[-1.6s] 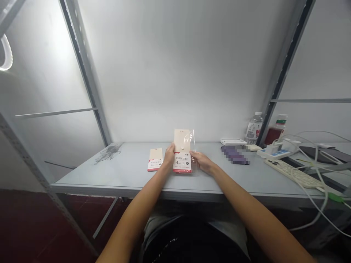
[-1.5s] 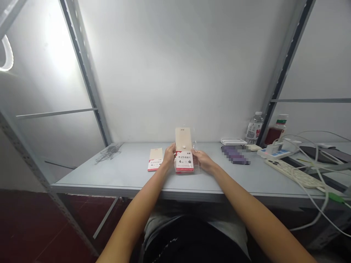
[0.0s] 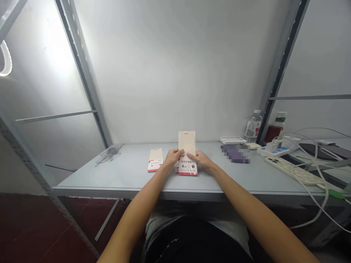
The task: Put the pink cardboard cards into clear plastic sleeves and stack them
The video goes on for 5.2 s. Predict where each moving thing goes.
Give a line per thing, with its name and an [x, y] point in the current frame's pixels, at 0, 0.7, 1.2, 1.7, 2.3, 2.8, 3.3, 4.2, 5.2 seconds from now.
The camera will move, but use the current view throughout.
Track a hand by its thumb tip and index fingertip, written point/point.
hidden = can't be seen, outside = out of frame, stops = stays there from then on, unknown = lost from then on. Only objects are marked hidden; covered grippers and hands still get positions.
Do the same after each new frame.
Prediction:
pink cardboard card: [188, 153] [178, 160] [178, 159] [183, 165] stops
pink cardboard card: [156, 160] [156, 160] [156, 160] [156, 160] [156, 160] [161, 158] [193, 157] [193, 155] [184, 152]
clear plastic sleeve: [188, 153] [178, 160] [178, 159] [182, 164] stops
clear plastic sleeve: hidden [205, 159] [201, 157] [192, 154] [197, 148] [198, 148] [198, 153] [196, 154] [200, 150]
left hand: [185, 150]/[184, 154] [178, 152]/[174, 152] [191, 163]/[187, 167] [182, 155]/[183, 148] [175, 147]/[171, 148] [160, 162]/[150, 160] [181, 158]/[181, 158] [184, 155]/[185, 153] [179, 151]/[180, 147]
right hand: [187, 154]/[186, 159] [202, 154]/[210, 152] [198, 153]/[200, 155] [193, 150]/[191, 151] [196, 146]/[193, 148] [197, 145]/[195, 147] [202, 141]/[196, 141] [200, 143]/[195, 142] [204, 141]/[198, 140]

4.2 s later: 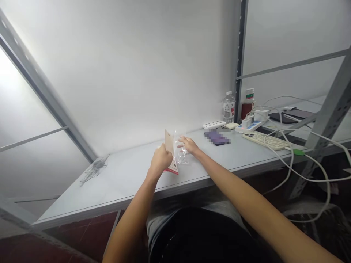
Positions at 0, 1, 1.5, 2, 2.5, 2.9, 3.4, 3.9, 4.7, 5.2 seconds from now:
pink cardboard card: [171, 152] [162, 151] [162, 146] [165, 144] [165, 143] [164, 142] [162, 143] [166, 143] [165, 149] [166, 146]
clear plastic sleeve: [181, 148] [183, 144] [179, 145] [181, 145] [181, 145] [178, 141] [176, 143] [174, 143] [170, 146] [173, 146]
left hand: [167, 152]/[169, 150] [161, 150]/[162, 145] [160, 148]/[162, 145] [162, 144]/[164, 141] [162, 144]/[164, 141] [161, 144]/[161, 140] [157, 143]/[157, 140] [161, 143]/[163, 144] unknown
right hand: [181, 136]/[178, 137] [185, 133]/[179, 135] [181, 137]/[175, 139] [184, 135]/[176, 137] [183, 135]/[175, 139] [180, 136]/[172, 142] [178, 140]/[171, 147] [173, 145]/[170, 152] [172, 148]/[172, 157] [173, 146]/[172, 151]

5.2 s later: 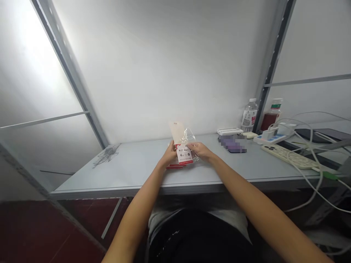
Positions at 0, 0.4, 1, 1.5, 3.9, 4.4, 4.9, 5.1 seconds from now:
clear plastic sleeve: [186, 144] [183, 147] [183, 148] [183, 144] [184, 142] [182, 140] [181, 142] [179, 142]
left hand: [185, 152]/[181, 138] [182, 149]/[176, 139] [186, 151]/[184, 146] [176, 144]/[178, 146] [176, 141]/[180, 143] [172, 140]/[175, 139] stops

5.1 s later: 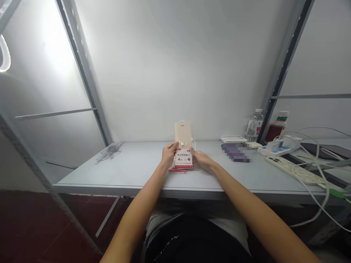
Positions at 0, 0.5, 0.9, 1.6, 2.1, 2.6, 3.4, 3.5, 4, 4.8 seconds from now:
pink cardboard card: [183, 146] [188, 146] [189, 146] [187, 146] [185, 149] [180, 155] [180, 158] [180, 158] [183, 155] [185, 156]
clear plastic sleeve: [184, 145] [188, 146] [188, 146] [187, 145] [185, 148] [180, 155] [180, 159] [180, 158] [183, 155] [185, 157]
left hand: [179, 142]/[181, 143] [183, 146]/[186, 142] [184, 147]/[183, 140] [183, 145]/[184, 149] [182, 147]/[181, 151] [176, 147]/[172, 146] [177, 157]/[172, 153] [175, 156]/[172, 155] [179, 154]/[177, 158] [179, 156]/[181, 161]
right hand: [190, 148]/[183, 155] [197, 142]/[185, 147] [194, 144]/[184, 149] [189, 150]/[185, 154] [186, 155]/[185, 161] [186, 154]/[193, 165] [189, 153]/[191, 163] [188, 153]/[191, 163] [187, 154]/[186, 160] [188, 157]/[189, 160]

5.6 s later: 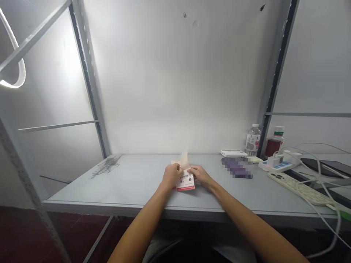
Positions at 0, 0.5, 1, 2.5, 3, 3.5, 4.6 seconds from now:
pink cardboard card: [175, 172] [175, 172] [175, 172] [175, 172] [175, 172] [177, 173] [186, 167]
pink cardboard card: [185, 172] [186, 170] [188, 170] [166, 166] [150, 173] stops
clear plastic sleeve: [178, 176] [178, 176] [178, 176] [178, 176] [178, 176] [177, 174] [186, 168]
clear plastic sleeve: [185, 172] [186, 170] [188, 170] [198, 168] [202, 171] [200, 170] hidden
left hand: [180, 169]/[181, 172] [179, 167]/[182, 168] [181, 167]/[182, 174] [159, 160]/[161, 165] [172, 169]/[166, 168] [174, 177]/[177, 173] [181, 167]/[183, 171]
right hand: [188, 171]/[186, 174] [188, 169]/[186, 172] [191, 168]/[190, 172] [205, 160]/[201, 165] [202, 160]/[200, 159] [184, 164]/[183, 170] [187, 166]/[187, 170]

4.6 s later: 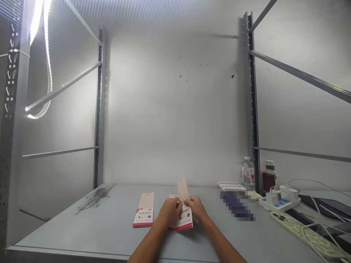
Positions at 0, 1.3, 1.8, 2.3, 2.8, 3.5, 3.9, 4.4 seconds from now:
pink cardboard card: [184, 205] [183, 205] [186, 197] stops
clear plastic sleeve: [184, 205] [183, 205] [185, 196] stops
left hand: [180, 202]/[181, 207] [179, 202]/[181, 206] [174, 191]/[176, 192] [174, 189]/[176, 193] [174, 190]/[176, 187] [175, 191]/[176, 194] [173, 189]/[174, 195] [170, 191]/[169, 199]
right hand: [186, 202]/[186, 207] [186, 204]/[188, 209] [188, 197]/[187, 195] stops

